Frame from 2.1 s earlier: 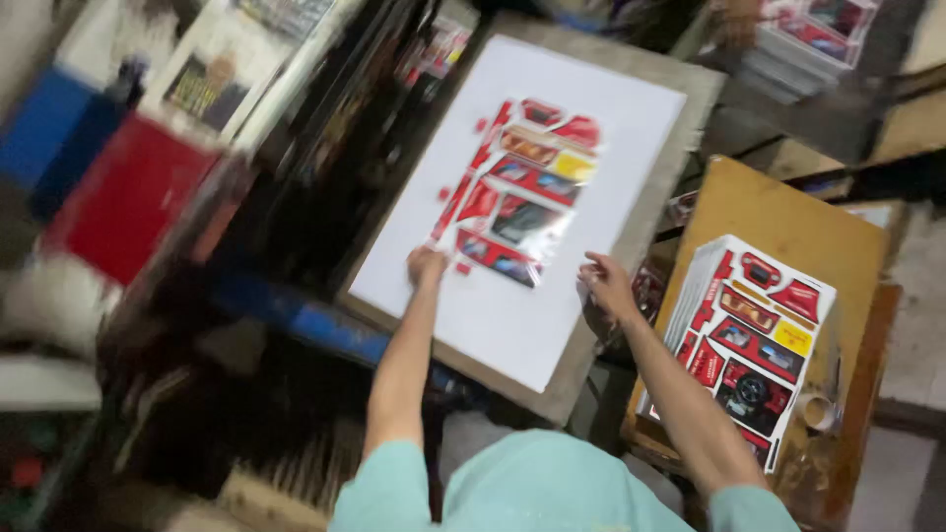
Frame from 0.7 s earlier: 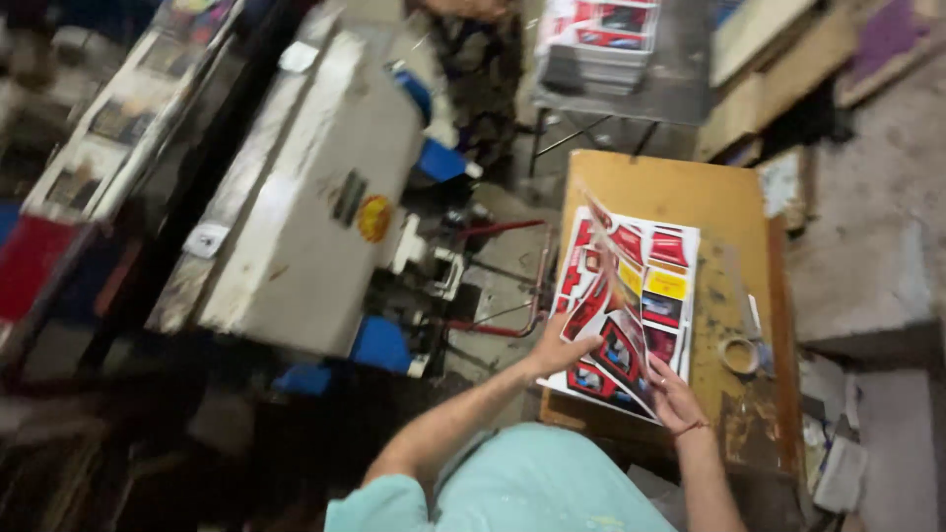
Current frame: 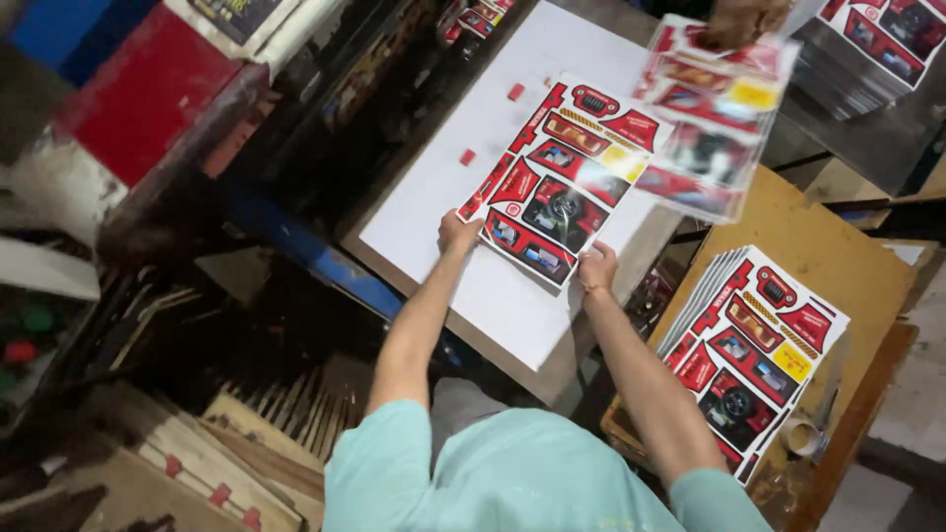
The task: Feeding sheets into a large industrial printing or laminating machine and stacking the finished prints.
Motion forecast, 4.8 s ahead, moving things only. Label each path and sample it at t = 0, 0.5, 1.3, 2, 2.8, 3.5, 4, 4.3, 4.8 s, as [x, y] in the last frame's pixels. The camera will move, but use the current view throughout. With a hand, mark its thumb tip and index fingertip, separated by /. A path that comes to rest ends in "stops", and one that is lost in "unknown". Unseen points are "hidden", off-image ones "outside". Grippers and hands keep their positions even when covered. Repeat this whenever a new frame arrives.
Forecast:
red toy-car sticker sheet: [559, 185] [938, 30] stops
red toy-car sticker sheet: [754, 365] [754, 365] [728, 376] [733, 270] [551, 168] hidden hidden hidden [896, 16]
red toy-car sticker sheet: hidden hidden hidden [744, 359] [744, 359] [740, 371] [725, 352] [718, 346] [704, 356]
left hand: [482, 220]/[473, 216] [437, 233]/[426, 225] [664, 455]/[679, 430] [652, 335]/[651, 303] [473, 202]/[462, 203] [598, 319]/[595, 308] [659, 400]/[641, 348] [666, 386]/[645, 351] [618, 395]/[614, 387]
right hand: [583, 253]/[593, 241] [643, 296]/[646, 291] [657, 388]/[659, 390] [705, 374]/[709, 343] [577, 239]/[586, 221] [653, 378]/[666, 385] [672, 377]/[704, 370] [681, 381]/[693, 366] [624, 368]/[637, 378]

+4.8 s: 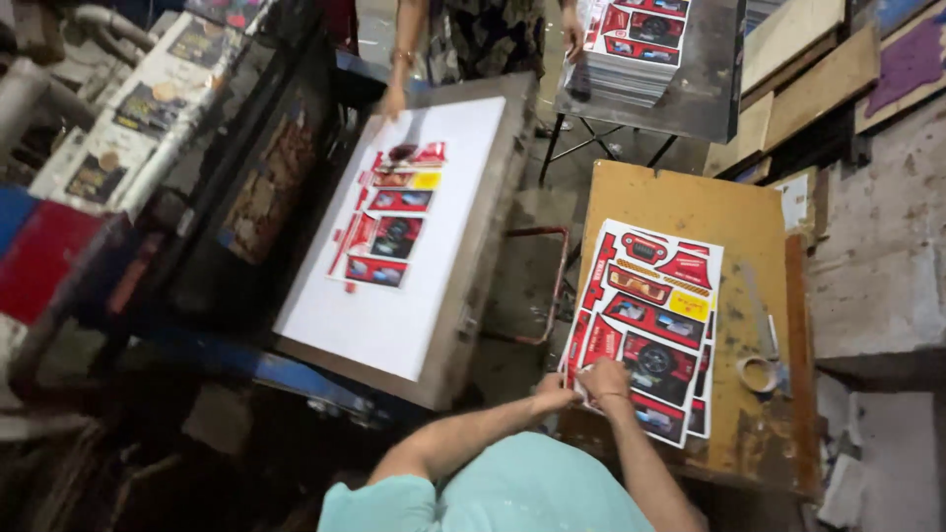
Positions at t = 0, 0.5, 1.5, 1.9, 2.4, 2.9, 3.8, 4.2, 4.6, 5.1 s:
red toy-car sticker sheet: [646, 328] [633, 335] [606, 319] [626, 350] [486, 218] [441, 207] hidden hidden hidden outside
red toy-car sticker sheet: hidden hidden [660, 298] [660, 298] [660, 298] [660, 298] [652, 308] [640, 304] [614, 279] [428, 195]
left hand: [581, 397]/[579, 392] [575, 402]/[574, 392] [548, 375]/[545, 367] [608, 359]/[606, 345] [410, 298]/[402, 287] [374, 257]/[366, 258] [538, 340]/[535, 330] [569, 369]/[559, 361] [585, 298]/[580, 284] [376, 257]/[365, 255]
right hand: [575, 369]/[593, 374] [571, 367]/[581, 378] [611, 414]/[632, 383] [649, 407]/[663, 393] [528, 287]/[523, 264] [482, 245]/[485, 225] [561, 351]/[592, 344] [563, 343]/[580, 338] [645, 347]/[639, 332] [469, 255]/[481, 239]

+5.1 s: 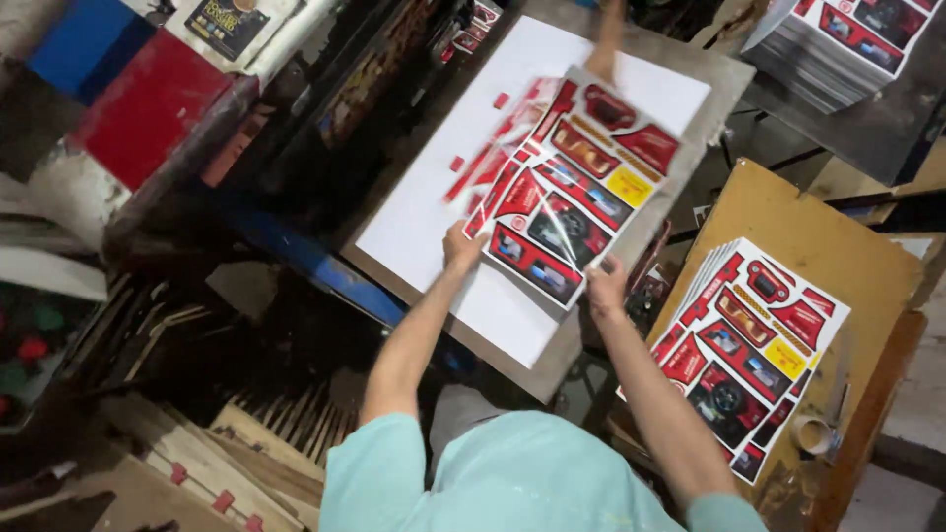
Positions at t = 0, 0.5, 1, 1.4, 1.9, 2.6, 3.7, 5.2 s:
red toy-car sticker sheet: [573, 189] [527, 163] stops
red toy-car sticker sheet: [742, 352] [742, 352] [757, 390] [733, 388] [751, 350] [571, 187] hidden outside
red toy-car sticker sheet: hidden hidden hidden hidden [723, 348] [723, 348] [738, 369] [721, 362]
left hand: [492, 233]/[480, 225] [442, 216]/[439, 216] [553, 304]/[547, 292] [661, 455]/[659, 439] [754, 407]/[748, 380] [496, 223]/[484, 214] [598, 376]/[598, 359] [635, 416]/[635, 391]
right hand: [587, 266]/[603, 252] [604, 243]/[606, 233] [648, 398]/[675, 411] [657, 400]/[663, 403] [732, 437]/[728, 414] [576, 260]/[594, 247] [656, 382]/[658, 393] [618, 367]/[651, 369]

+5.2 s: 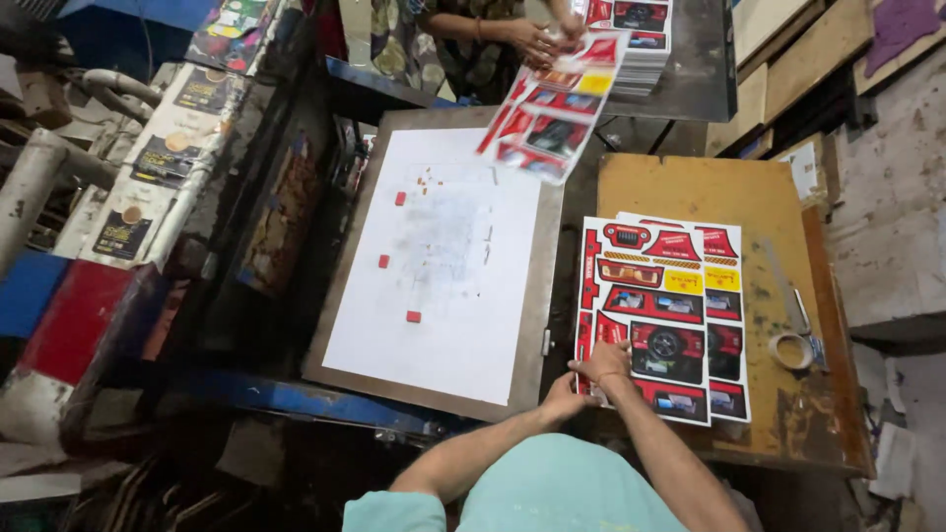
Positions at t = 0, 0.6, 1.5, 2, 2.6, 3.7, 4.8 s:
red toy-car sticker sheet: [645, 318] [643, 305] [623, 317] [473, 234] [415, 225] hidden [600, 0]
red toy-car sticker sheet: hidden hidden hidden [655, 297] [655, 297] [631, 312] [627, 310]
left hand: [599, 402]/[594, 379] [623, 350]/[611, 341] [565, 349]/[563, 332] [422, 320]/[412, 307] [368, 293]/[363, 296] [601, 395]/[577, 363] [608, 346]/[606, 352]
right hand: [571, 366]/[602, 353] [645, 351]/[645, 351] [643, 372]/[654, 350] [531, 297]/[527, 269] [472, 270]/[472, 257] [597, 356]/[618, 355] [577, 402]/[586, 381]

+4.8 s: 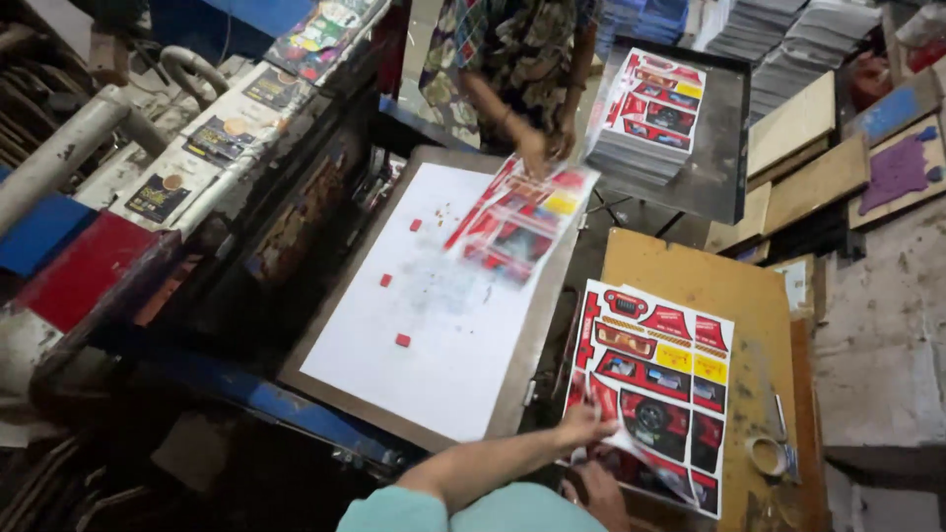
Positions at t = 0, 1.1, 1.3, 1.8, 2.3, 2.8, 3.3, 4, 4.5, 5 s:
red toy-car sticker sheet: [639, 392] [611, 375] [609, 373] [602, 361] [484, 253] [446, 257] hidden hidden [661, 106] [661, 106]
red toy-car sticker sheet: hidden hidden hidden [652, 365] [652, 365] [652, 365] [665, 399] [618, 374] [589, 347] [455, 259]
left hand: [617, 425]/[614, 430] [560, 416]/[562, 409] [554, 410]/[556, 409] [591, 381]/[589, 367] [406, 308]/[401, 309] [375, 302]/[371, 306] [418, 306]/[417, 301] [605, 452]/[605, 444] [560, 387]/[563, 372] [383, 296]/[378, 295]
right hand: [574, 478]/[586, 457] [645, 457]/[651, 444] [647, 455]/[660, 440] [638, 437]/[630, 421] [500, 315]/[509, 300] [486, 292]/[488, 282] [591, 436]/[629, 443] [607, 422]/[619, 427] [632, 421]/[621, 399] [477, 300]/[489, 287]

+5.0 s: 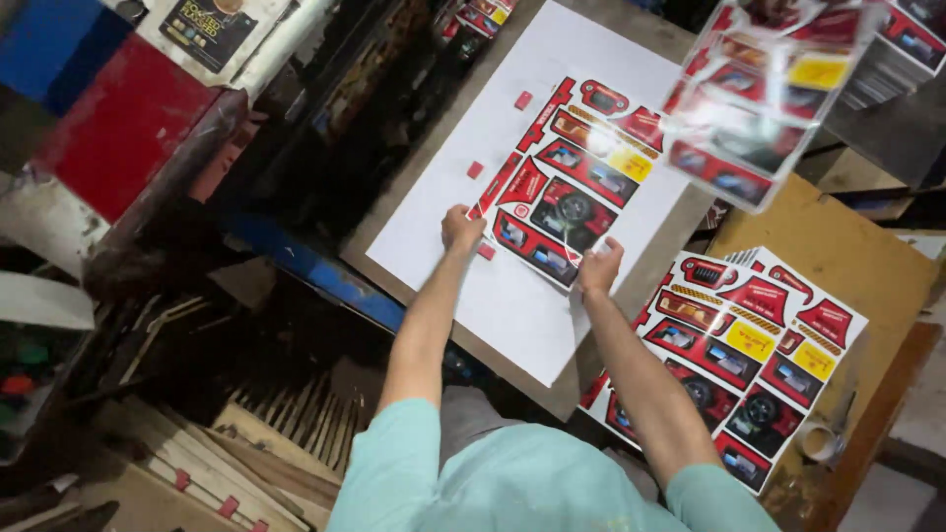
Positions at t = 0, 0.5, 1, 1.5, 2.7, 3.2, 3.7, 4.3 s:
red toy-car sticker sheet: [569, 185] outside stops
red toy-car sticker sheet: [687, 362] [706, 405] [714, 416] [729, 439] [570, 185] [497, 127] stops
red toy-car sticker sheet: [791, 377] [791, 377] [791, 377] [791, 377] [791, 377] [753, 407] [739, 417] [763, 385]
left hand: [484, 221]/[477, 215] [466, 223]/[460, 218] [635, 421]/[617, 393] [643, 451]/[644, 433] [483, 221]/[476, 220] [463, 282]/[460, 272] [653, 482]/[659, 461] [718, 412]/[731, 384]
right hand: [590, 252]/[609, 239] [704, 409]/[757, 401] [724, 427]/[769, 424] [701, 486]/[722, 465] [601, 267]/[604, 255] [649, 426]/[684, 441] [661, 419]/[660, 427] [734, 447]/[728, 416]

